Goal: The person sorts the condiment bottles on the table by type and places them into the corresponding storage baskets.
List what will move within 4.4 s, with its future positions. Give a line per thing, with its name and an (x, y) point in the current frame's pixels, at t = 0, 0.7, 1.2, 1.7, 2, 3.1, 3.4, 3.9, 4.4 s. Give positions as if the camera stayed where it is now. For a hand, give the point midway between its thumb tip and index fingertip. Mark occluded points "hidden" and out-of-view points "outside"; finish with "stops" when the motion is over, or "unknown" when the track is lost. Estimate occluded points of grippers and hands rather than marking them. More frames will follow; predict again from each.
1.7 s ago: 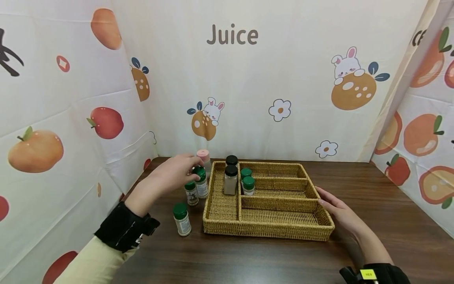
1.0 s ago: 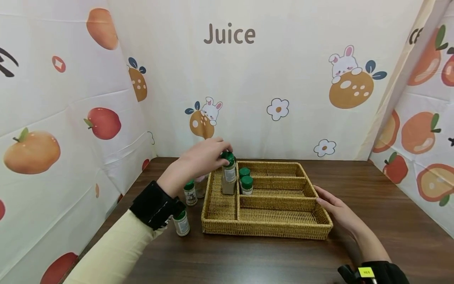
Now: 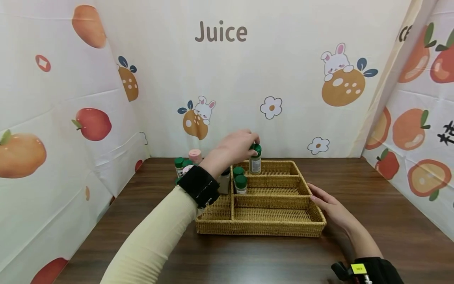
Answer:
green-capped spice bottle: (255, 159) (254, 172) (252, 178) stops
left hand: (259, 150) (257, 164) (253, 171) (253, 174) (254, 174) (200, 152) (193, 164) (185, 186) (176, 216)

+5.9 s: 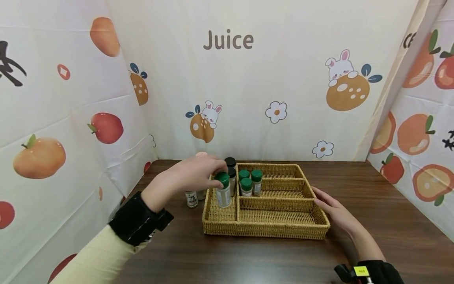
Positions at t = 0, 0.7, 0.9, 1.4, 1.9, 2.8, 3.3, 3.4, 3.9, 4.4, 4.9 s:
green-capped spice bottle: (223, 190) (259, 194) (263, 193) (274, 183) (273, 178) (267, 183) stops
left hand: (224, 184) (262, 187) (266, 187) (277, 178) (276, 172) (268, 179) (257, 170) (250, 166) (215, 163) (196, 175) (200, 171)

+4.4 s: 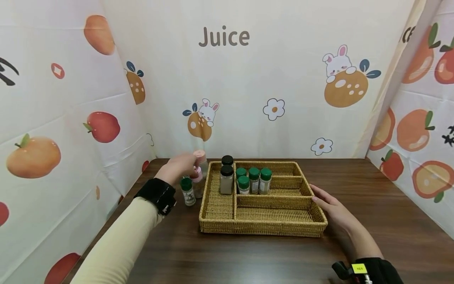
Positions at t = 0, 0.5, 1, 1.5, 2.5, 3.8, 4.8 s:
pink-capped bottle of brown seasoning: (197, 181) (198, 182) (200, 167) (214, 134) (250, 135) (246, 162) (244, 164)
left hand: (192, 173) (196, 170) (196, 155) (210, 116) (248, 119) (248, 153) (237, 151)

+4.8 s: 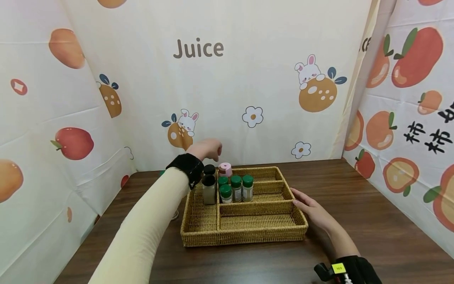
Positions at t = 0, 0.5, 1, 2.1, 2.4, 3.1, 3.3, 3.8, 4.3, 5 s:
peach-capped bottle of white seasoning: (182, 176) (182, 176) (182, 176) (183, 171) (182, 160) (212, 140) (226, 141) (245, 156) (242, 164) (245, 170)
left hand: (217, 159) (192, 155) (183, 161) (181, 161) (180, 148) (212, 126) (227, 128) (247, 143) (243, 155) (249, 166)

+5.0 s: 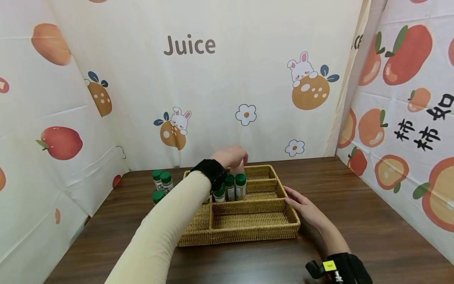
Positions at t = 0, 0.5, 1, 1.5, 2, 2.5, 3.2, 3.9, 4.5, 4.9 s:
green-capped spice bottle: (158, 197) (158, 197) (158, 197) (158, 197) (158, 197) (158, 197) (159, 206) (160, 205) (158, 192) (162, 183)
left hand: (242, 165) (233, 165) (222, 161) (197, 163) (169, 168) (157, 175) (162, 194) (161, 195) (156, 184) (157, 175)

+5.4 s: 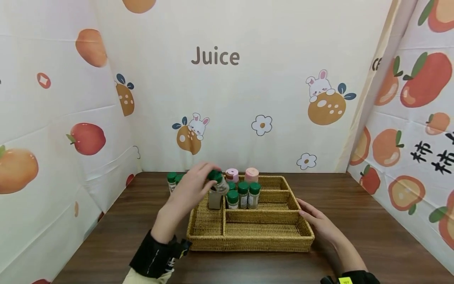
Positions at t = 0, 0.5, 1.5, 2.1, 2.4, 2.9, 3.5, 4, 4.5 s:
green-capped spice bottle: (219, 183) (271, 184) (265, 197) stops
green-capped spice bottle: (179, 181) (179, 181) (179, 181) (179, 181) (179, 181) (179, 181) (189, 196) (201, 173) (256, 175)
left hand: (219, 177) (274, 180) (269, 187) (211, 162) (184, 170) (180, 181) (186, 187) (195, 162) (247, 163)

